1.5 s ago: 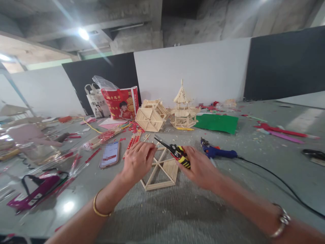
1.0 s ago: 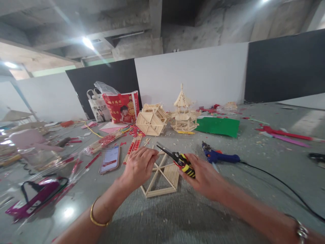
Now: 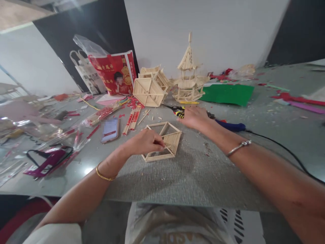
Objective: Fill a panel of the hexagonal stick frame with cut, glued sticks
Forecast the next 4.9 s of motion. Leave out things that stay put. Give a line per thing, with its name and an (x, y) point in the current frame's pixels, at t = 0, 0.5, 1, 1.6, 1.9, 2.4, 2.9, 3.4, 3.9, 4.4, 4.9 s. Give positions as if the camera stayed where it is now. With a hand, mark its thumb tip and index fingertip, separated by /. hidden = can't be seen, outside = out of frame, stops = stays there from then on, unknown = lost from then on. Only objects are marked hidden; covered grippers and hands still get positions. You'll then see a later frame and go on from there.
yellow and black snips: (178, 111) (178, 118) (178, 119) (179, 118) (178, 118) (178, 118) (179, 118) (188, 103) (178, 130) (177, 131) (172, 126)
short trimmed wooden stick: (167, 147) (163, 153) (163, 154) (163, 154) (163, 155) (163, 155) (163, 154) (159, 129) (153, 122) (157, 124) (153, 122)
left hand: (162, 148)/(164, 149) (162, 151)/(164, 155) (160, 153)/(163, 157) (160, 152)/(162, 159) (160, 153)/(163, 159) (159, 153)/(163, 158) (160, 153)/(163, 157) (158, 133)/(159, 135) (153, 126)/(152, 129) (155, 128)/(155, 131) (149, 124)/(151, 126)
right hand: (176, 119)/(184, 112) (174, 124)/(185, 117) (174, 124)/(185, 117) (174, 123)/(186, 116) (174, 123)/(186, 116) (174, 124)/(186, 116) (174, 124)/(185, 116) (187, 112)/(189, 110) (184, 138)/(182, 124) (183, 140)/(181, 127) (179, 134)/(178, 129)

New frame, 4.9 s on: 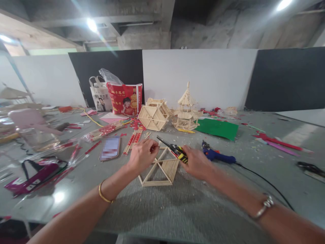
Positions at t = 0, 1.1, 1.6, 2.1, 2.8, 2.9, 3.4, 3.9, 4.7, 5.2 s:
yellow and black snips: (177, 151) (171, 140) (178, 133) (180, 142) stops
short trimmed wooden stick: (159, 145) (151, 135) (153, 141) (162, 172) (161, 181) (160, 181) (159, 181) (159, 182) (162, 181) (161, 152)
left hand: (155, 146)/(157, 149) (150, 139)/(152, 140) (157, 141)/(156, 144) (164, 172)/(165, 174) (161, 180)/(164, 184) (161, 180)/(165, 184) (161, 179)/(163, 185) (164, 179)/(165, 184) (163, 178)/(164, 184) (165, 152)/(161, 156)
right hand: (181, 159)/(180, 154) (173, 148)/(174, 144) (175, 139)/(182, 139) (174, 140)/(180, 138) (177, 158)/(180, 156) (176, 159)/(177, 157) (170, 188)/(167, 177) (173, 185)/(168, 177) (172, 186)/(167, 177) (182, 148)/(187, 141)

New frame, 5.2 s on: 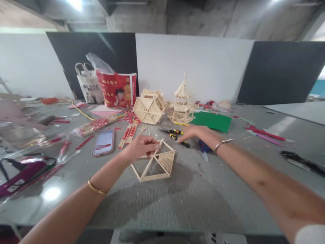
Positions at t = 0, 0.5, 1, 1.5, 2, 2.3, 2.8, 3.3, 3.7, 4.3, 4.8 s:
yellow and black snips: (176, 134) (173, 126) (178, 144) (177, 147) stops
short trimmed wooden stick: (158, 147) (151, 143) (154, 137) (149, 138) (150, 137) (150, 137) (155, 142) stops
left hand: (162, 146)/(158, 151) (155, 140)/(152, 144) (156, 141)/(153, 144) (155, 143)/(154, 145) (155, 143)/(154, 146) (154, 143)/(153, 146) (152, 143)/(153, 147) (153, 142)/(154, 147) (154, 141)/(154, 145) (156, 140)/(157, 141) (155, 140)/(157, 141)
right hand: (178, 142)/(182, 135) (174, 134)/(174, 131) (175, 153)/(180, 145) (174, 156)/(178, 149) (173, 155)/(178, 148) (174, 156)/(178, 148) (173, 157)/(177, 149) (173, 157)/(176, 150) (173, 156)/(175, 150) (176, 157)/(175, 146) (176, 157)/(175, 150)

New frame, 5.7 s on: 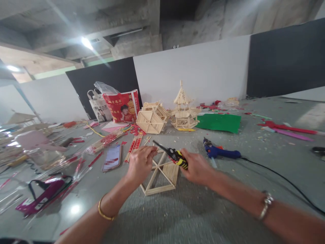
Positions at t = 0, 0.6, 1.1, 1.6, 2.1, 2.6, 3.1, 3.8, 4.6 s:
yellow and black snips: (176, 157) (182, 148) (177, 148) (175, 149) stops
short trimmed wooden stick: (158, 151) (164, 167) (162, 185) (163, 188) (162, 189) (163, 189) (164, 190) (163, 193) (162, 194)
left hand: (154, 152)/(158, 153) (166, 170)/(167, 170) (165, 184)/(168, 186) (164, 185)/(168, 190) (165, 187)/(171, 192) (165, 187)/(170, 189) (167, 188)/(171, 191) (165, 190)/(170, 192) (165, 191)/(170, 194)
right hand: (181, 167)/(179, 160) (178, 154)/(186, 148) (174, 151)/(183, 147) (172, 153)/(178, 149) (170, 160)/(173, 155) (169, 165)/(173, 159) (169, 167)/(173, 162) (169, 168)/(172, 163) (170, 165)/(174, 161)

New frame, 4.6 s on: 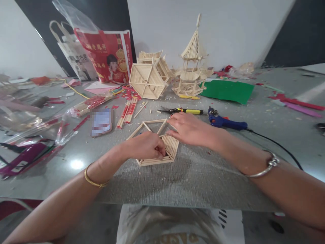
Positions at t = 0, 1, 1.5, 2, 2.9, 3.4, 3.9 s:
wooden stick offcut: (141, 110) (141, 110) (141, 110) (139, 106) (167, 119) (149, 113) hidden
left hand: (160, 157)/(165, 160) (128, 95)/(131, 98) (142, 107)/(140, 106) (142, 107)/(138, 108) (141, 117)/(145, 126) (118, 127)/(118, 125) (117, 114)/(119, 118)

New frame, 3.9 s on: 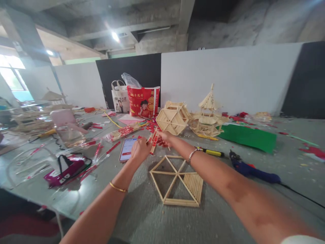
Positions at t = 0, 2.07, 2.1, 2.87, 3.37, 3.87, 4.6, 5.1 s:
pair of wooden chopsticks: (154, 141) (198, 133) (194, 138) (178, 125) (175, 143) (165, 142) (168, 139) (168, 141)
clear and red chopstick wrapper: (155, 140) (203, 126) (199, 129) (168, 131) (174, 144) (166, 155) (176, 160) (166, 159)
left hand: (149, 144)/(148, 146) (160, 137)/(152, 140) (160, 135)/(154, 140) (177, 138)/(175, 134) (179, 132)/(178, 141) (160, 127)/(163, 133) (176, 137)/(175, 143) (173, 135)/(174, 141)
right hand: (154, 131)/(154, 132) (213, 109)/(210, 113) (206, 112)/(204, 117) (192, 123)/(188, 125) (179, 146)/(184, 149) (167, 150)/(169, 153) (174, 147)/(174, 151) (171, 158)/(170, 160)

